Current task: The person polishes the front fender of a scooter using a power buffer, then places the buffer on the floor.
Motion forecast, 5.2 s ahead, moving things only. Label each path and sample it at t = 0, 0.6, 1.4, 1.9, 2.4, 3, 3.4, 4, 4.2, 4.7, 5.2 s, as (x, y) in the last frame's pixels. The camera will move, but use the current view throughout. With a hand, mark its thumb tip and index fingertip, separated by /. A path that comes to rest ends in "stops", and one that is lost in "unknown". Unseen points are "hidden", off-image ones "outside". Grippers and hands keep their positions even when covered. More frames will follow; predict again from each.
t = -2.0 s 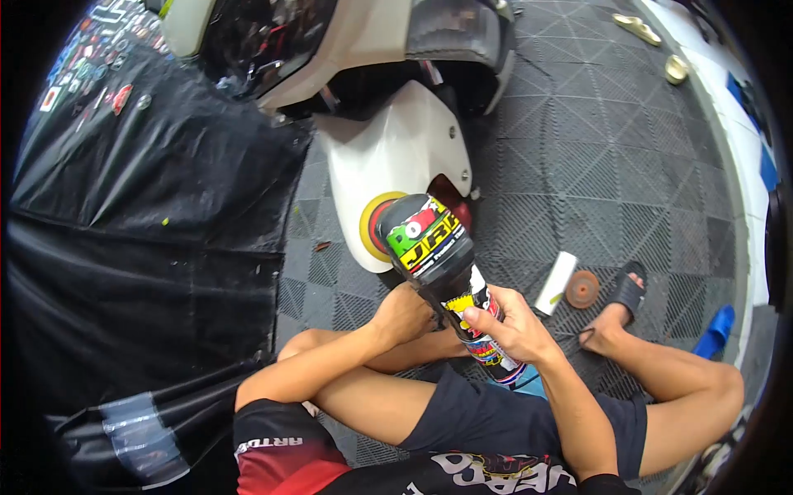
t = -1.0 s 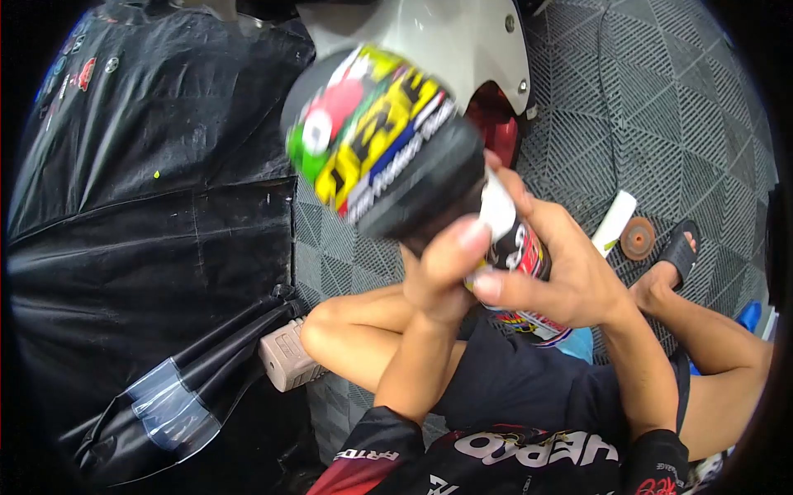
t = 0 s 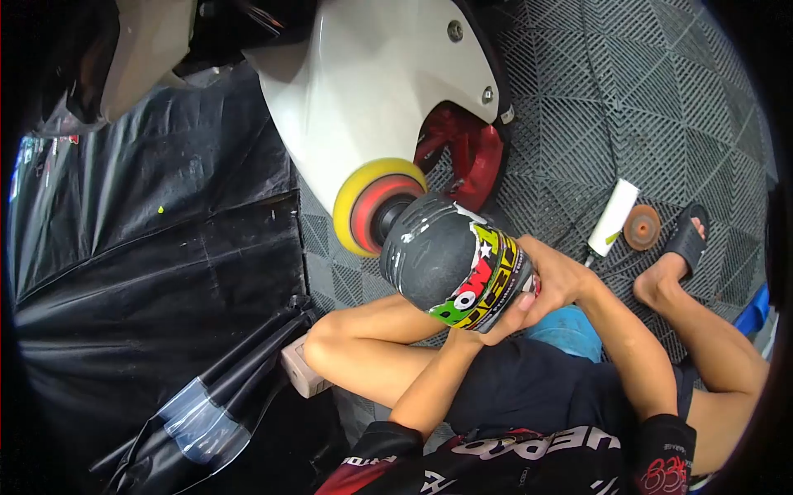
sticker-covered power buffer with yellow pad: (465, 270) (455, 223) (468, 253) (457, 275) (479, 259) (416, 315) (456, 249) (451, 218) (401, 195) (331, 96) (424, 142)
left hand: (526, 294)/(520, 256) (530, 260)/(507, 206) (531, 281)/(505, 238) (503, 300)/(492, 269) (516, 306)/(505, 272) (454, 356)/(462, 297) (502, 290)/(493, 243) (394, 298)/(452, 222) (311, 283)/(384, 241) (232, 219)/(292, 143) (276, 250)/(348, 210)
right hand: (511, 323)/(490, 288) (517, 301)/(489, 255) (520, 326)/(491, 264) (502, 337)/(476, 288) (510, 327)/(480, 265) (451, 369)/(461, 312) (485, 333)/(466, 272) (475, 326)/(505, 242) (427, 327)/(498, 229) (353, 284)/(481, 272) (468, 309)/(579, 283)

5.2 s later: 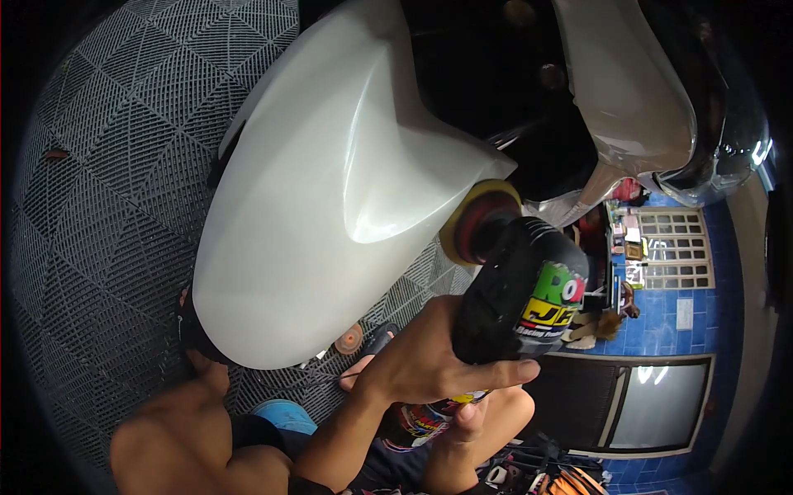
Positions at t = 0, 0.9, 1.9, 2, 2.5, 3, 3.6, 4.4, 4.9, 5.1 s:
sticker-covered power buffer with yellow pad: (506, 316) (478, 329) (424, 289) (439, 283) (471, 263) (456, 285) (397, 305) (382, 302) (363, 338) (358, 327)
left hand: (530, 370)/(518, 345) (486, 387)/(490, 346) (469, 331)/(445, 295) (466, 324)/(445, 297) (483, 314)/(460, 274) (465, 328)/(434, 288) (417, 340)/(391, 307) (409, 336)/(389, 308) (370, 360)/(339, 326) (367, 361)/(334, 325)
right hand: (473, 394)/(475, 373) (426, 407)/(432, 346) (406, 347)/(375, 305) (436, 349)/(407, 310) (486, 337)/(446, 286) (480, 343)/(435, 301) (417, 352)/(388, 325) (399, 355)/(368, 320) (401, 369)/(363, 321) (396, 366)/(363, 330)

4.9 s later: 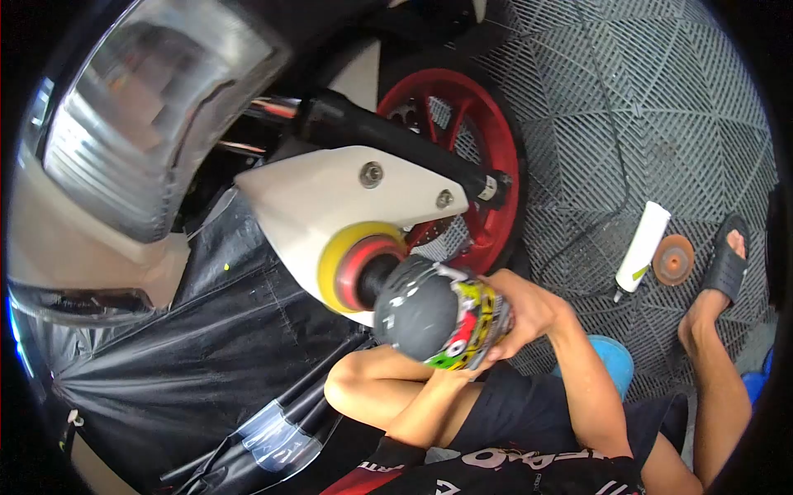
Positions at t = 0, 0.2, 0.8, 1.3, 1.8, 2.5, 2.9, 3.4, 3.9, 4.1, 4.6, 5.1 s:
sticker-covered power buffer with yellow pad: (444, 316) (464, 299) (482, 292) (491, 285) (495, 293) (498, 280) (508, 280) (498, 278) (502, 280) (507, 276) (513, 274) (529, 255)
left hand: (500, 334)/(483, 290) (502, 334)/(484, 288) (523, 333)/(501, 282) (531, 324)/(513, 278) (536, 327)/(513, 284) (538, 312)/(523, 279) (544, 316)/(525, 278) (538, 313)/(524, 279) (542, 315)/(526, 283) (543, 312)/(526, 278) (549, 307)/(535, 276) (570, 298)/(560, 259)
right hand: (490, 361)/(451, 296) (499, 354)/(460, 304) (514, 347)/(490, 314) (520, 341)/(499, 309) (530, 349)/(509, 317) (532, 332)/(512, 303) (536, 334)/(517, 307) (536, 336)/(516, 304) (534, 332)/(515, 308) (535, 331)/(518, 308) (540, 331)/(519, 306) (560, 312)/(549, 276)

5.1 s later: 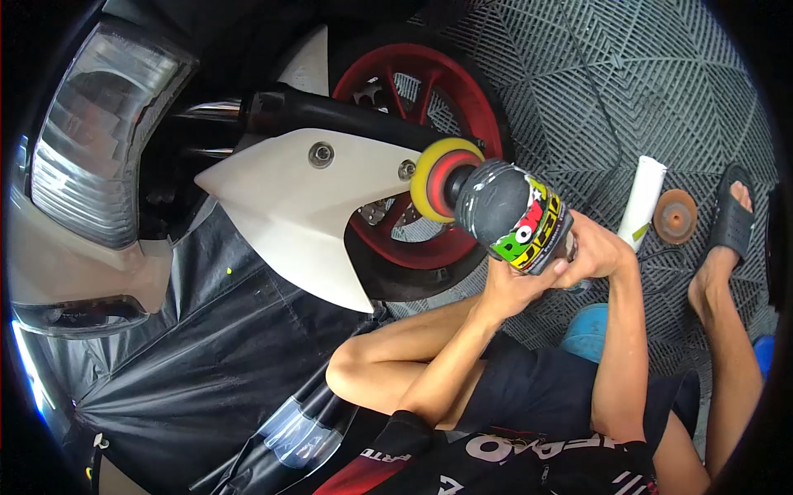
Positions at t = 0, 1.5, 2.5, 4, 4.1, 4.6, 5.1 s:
sticker-covered power buffer with yellow pad: (511, 220) (518, 204) (470, 224) (372, 348) (406, 340) (334, 359) (366, 377)
left hand: (560, 262)/(546, 221) (567, 249)/(550, 205) (521, 266)/(505, 234) (347, 423)/(322, 354) (382, 421)/(366, 360) (310, 423)/(320, 395) (352, 398)/(353, 368)
right hand: (551, 279)/(536, 240) (558, 265)/(546, 228) (514, 298)/(472, 252) (429, 377)/(437, 285) (461, 363)/(465, 278) (382, 389)/(414, 320) (410, 429)/(395, 379)

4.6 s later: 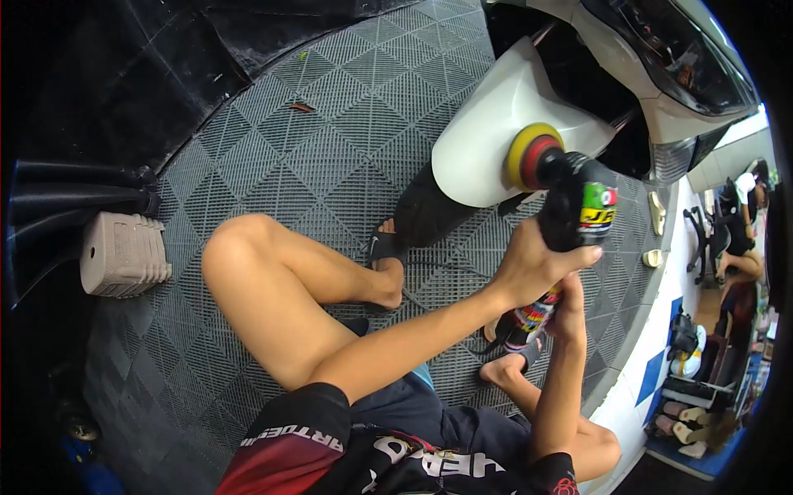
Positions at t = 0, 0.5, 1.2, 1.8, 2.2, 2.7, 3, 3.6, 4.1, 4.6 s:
sticker-covered power buffer with yellow pad: (566, 229) (452, 251) (511, 210) (501, 191) (528, 122) (475, 202) (491, 256) (565, 232) (563, 243) (483, 261)
left hand: (592, 256)/(584, 243) (427, 262)/(487, 233) (500, 193)/(543, 205) (453, 139)/(535, 172) (493, 43)/(540, 102) (422, 154)/(487, 171) (424, 227)/(488, 222) (557, 180)/(580, 213) (575, 231)/(575, 234) (517, 296)/(517, 257)
right hand: (568, 269)/(541, 249) (468, 339)/(474, 275) (507, 294)/(499, 248) (500, 275)/(500, 228) (543, 199)/(520, 164) (478, 303)/(493, 236) (518, 355)/(507, 281) (543, 342)/(549, 269) (558, 330)/(551, 275) (492, 341)/(497, 286)

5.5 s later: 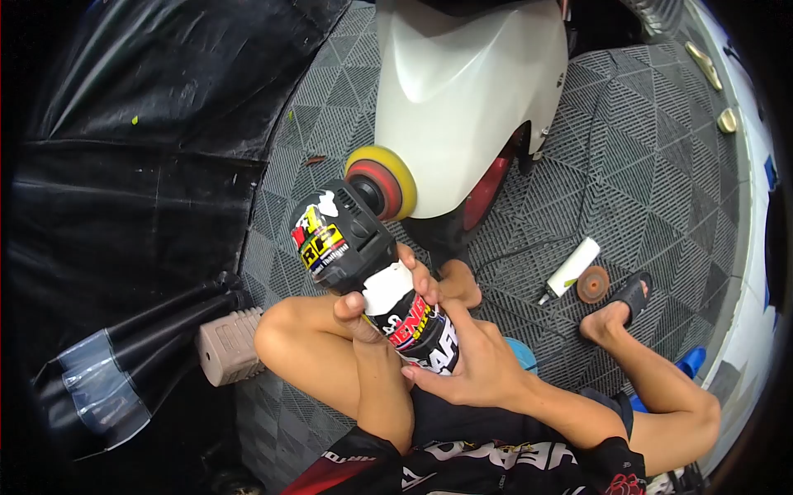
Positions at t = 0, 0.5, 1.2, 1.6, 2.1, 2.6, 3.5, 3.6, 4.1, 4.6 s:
sticker-covered power buffer with yellow pad: (374, 272) (421, 257) (433, 202) (454, 99) (449, 93) (453, 94) (432, 152) (433, 146) (412, 160) (439, 146)
left hand: (334, 300)/(408, 256) (426, 289)/(465, 230) (363, 172)/(484, 180) (416, 19)/(496, 98) (428, 20)/(487, 92) (429, 21)/(483, 89) (397, 86)/(485, 139) (404, 79)/(485, 136) (312, 76)/(484, 124) (355, 9)/(526, 81)
right hand: (416, 372)/(436, 303) (454, 364)/(468, 299) (437, 339)/(432, 274) (440, 216)/(418, 174) (435, 201)/(416, 166) (469, 189)/(418, 165) (420, 283)/(402, 230) (424, 277)/(402, 226) (384, 346)/(408, 229) (392, 359)/(400, 199)

